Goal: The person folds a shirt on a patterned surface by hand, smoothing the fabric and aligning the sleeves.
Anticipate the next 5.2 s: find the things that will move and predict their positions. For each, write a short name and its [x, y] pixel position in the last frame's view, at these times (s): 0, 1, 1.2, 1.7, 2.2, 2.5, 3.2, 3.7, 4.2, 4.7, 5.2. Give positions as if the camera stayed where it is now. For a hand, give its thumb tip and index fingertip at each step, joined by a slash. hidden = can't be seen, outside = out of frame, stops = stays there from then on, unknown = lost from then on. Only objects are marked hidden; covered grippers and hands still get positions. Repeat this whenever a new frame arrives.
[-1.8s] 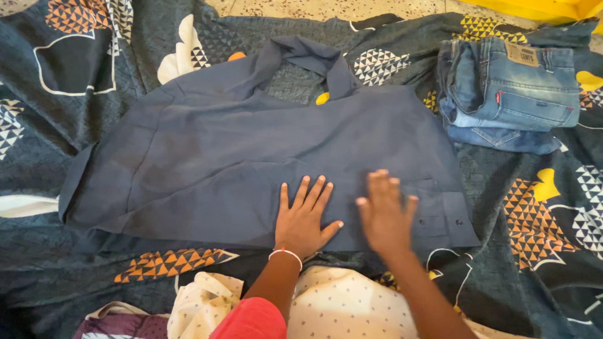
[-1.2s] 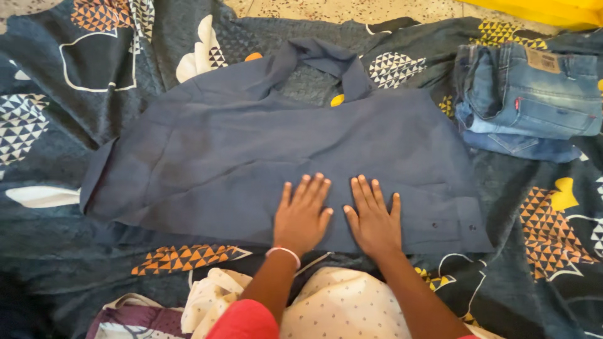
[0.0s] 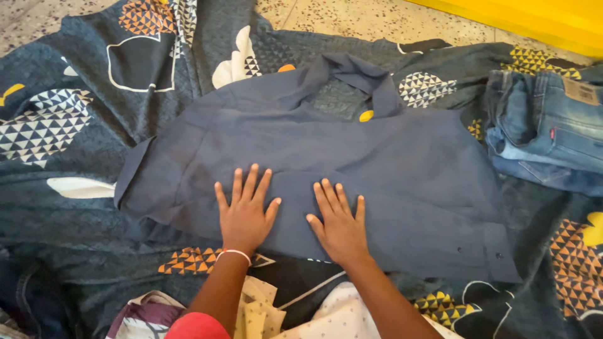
dark blue long-sleeved shirt: [316, 174] [316, 174] [316, 174] [316, 174] [315, 173] [311, 168] [312, 173] [310, 178] [311, 186] [314, 188] [309, 186]
left hand: [278, 200]/[267, 170] [258, 171]/[237, 152] [274, 159]/[256, 139] [288, 153]/[273, 130] [287, 152]/[270, 130] [285, 141]/[280, 106] [289, 122]/[283, 116] [287, 168]/[283, 160] [298, 189]/[292, 183] [310, 191]/[297, 188] [351, 190]/[345, 159]
right hand: [310, 218]/[320, 185] [313, 209]/[326, 180] [313, 203]/[324, 178] [330, 144]/[334, 131] [332, 123]/[331, 115] [320, 130]/[317, 120] [419, 149]/[413, 142] [448, 195]/[443, 182] [475, 219]/[464, 206] [394, 196]/[406, 173] [371, 186]/[384, 162]

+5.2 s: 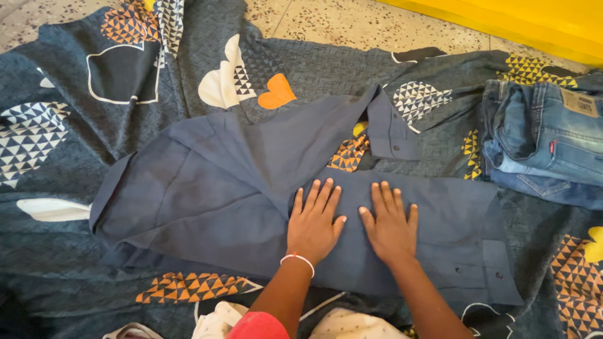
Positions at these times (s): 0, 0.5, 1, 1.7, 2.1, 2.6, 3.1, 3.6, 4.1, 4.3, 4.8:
left hand: [344, 218]/[338, 186] [341, 220]/[337, 189] [352, 235]/[349, 199] [372, 230]/[377, 215] [374, 237]/[382, 216] [379, 247]/[384, 214] [348, 226]/[340, 192] [303, 204]/[290, 175] [303, 202]/[280, 173] [280, 191]/[267, 169] [245, 180]/[246, 174]
right hand: [365, 211]/[379, 186] [367, 201]/[382, 175] [466, 215]/[484, 202] [484, 209]/[479, 196] [482, 211]/[484, 194] [438, 201]/[462, 184] [356, 203]/[369, 176] [317, 169]/[326, 161] [328, 132]/[336, 126] [337, 128]/[323, 122] [302, 204]/[313, 199]

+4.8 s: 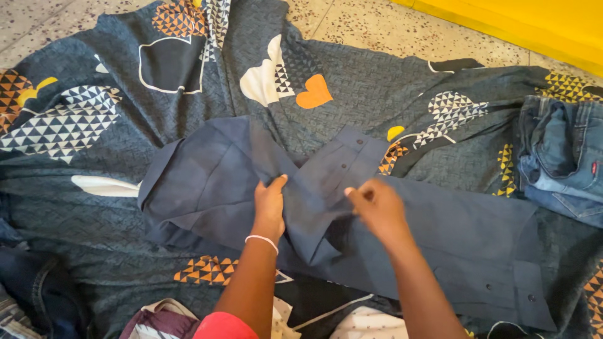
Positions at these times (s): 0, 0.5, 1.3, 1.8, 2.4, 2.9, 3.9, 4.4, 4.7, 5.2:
dark blue long-sleeved shirt: [334, 218] [338, 227] [338, 231] [337, 229] [335, 228] [335, 224] [339, 228] stops
left hand: [285, 175]/[284, 168] [238, 176]/[251, 167] [228, 189]/[229, 183] [226, 152]/[194, 137] [220, 137]/[206, 120] [233, 134]/[225, 109] [257, 157]/[233, 130] [269, 169]/[252, 142] [267, 173]/[249, 145] [223, 174]/[197, 158]
right hand: [341, 202]/[351, 198] [355, 210]/[358, 202] [292, 237]/[301, 219] [265, 244]/[265, 205] [263, 241]/[265, 202] [265, 241]/[267, 201] [295, 184]/[309, 159] [294, 184]/[309, 159] [312, 175]/[326, 156] [312, 259]/[317, 219]

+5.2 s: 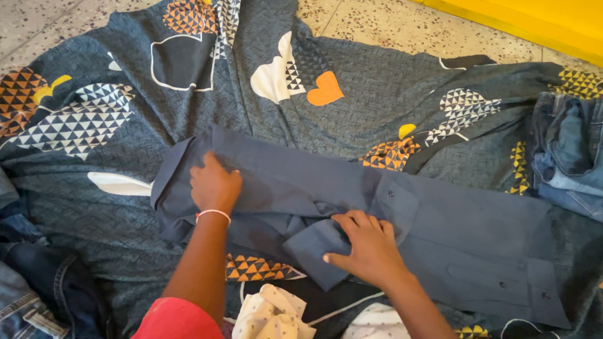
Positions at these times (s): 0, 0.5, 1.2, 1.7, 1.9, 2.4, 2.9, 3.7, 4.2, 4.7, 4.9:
left hand: [237, 172]/[211, 156] [223, 179]/[232, 174] [228, 175]/[226, 172] [235, 159]/[218, 147] [235, 162]/[220, 149] [231, 158]/[223, 156] [235, 158]/[218, 149] [258, 165]/[259, 160] [250, 142]/[241, 140] [243, 140]/[216, 133] [244, 149]/[223, 136]
right hand: [327, 257]/[333, 218] [418, 263]/[405, 257] [447, 183]/[442, 174] [435, 170]/[453, 162] [428, 176]/[444, 166] [434, 184]/[441, 191] [425, 197]/[439, 172] [357, 187]/[357, 173] [364, 166]/[369, 163] [338, 191]/[351, 181] [339, 206]/[342, 198]

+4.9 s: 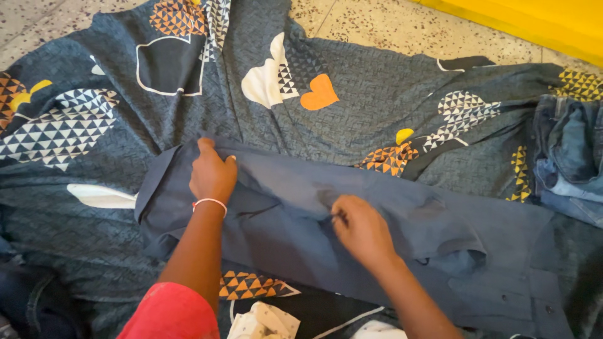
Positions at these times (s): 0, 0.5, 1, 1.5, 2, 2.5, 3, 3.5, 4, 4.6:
left hand: [233, 157]/[211, 144] [232, 155]/[213, 151] [213, 155]/[209, 147] [208, 159]/[207, 147] [208, 162]/[204, 148] [210, 158]/[207, 148] [241, 161]/[218, 137] [301, 190]/[288, 161] stops
right hand: [334, 217]/[337, 209] [313, 235]/[320, 225] [307, 229]/[313, 225] [324, 248]/[331, 229] [350, 243]/[342, 228] [311, 252]/[313, 236] [306, 246]/[301, 235] [318, 225]/[313, 207] [298, 263]/[306, 246] [297, 266]/[299, 252]

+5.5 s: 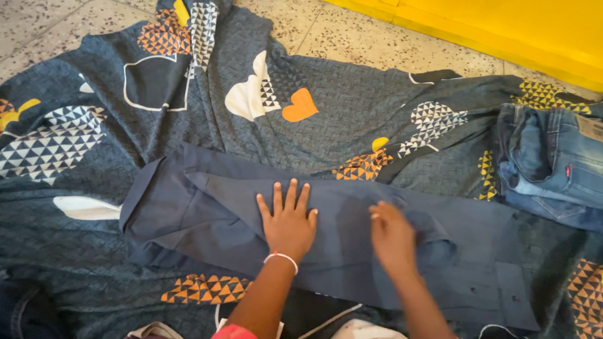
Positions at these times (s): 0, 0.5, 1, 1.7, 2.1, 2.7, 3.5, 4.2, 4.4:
left hand: [315, 210]/[305, 183] [347, 227]/[336, 195] stops
right hand: [373, 215]/[372, 205] [406, 230]/[404, 211] [393, 239]/[393, 210] [416, 212]/[417, 202] [429, 220]/[433, 205] [483, 229]/[481, 204] [425, 235]/[429, 220] [421, 255]/[421, 251] [420, 245]/[422, 244]

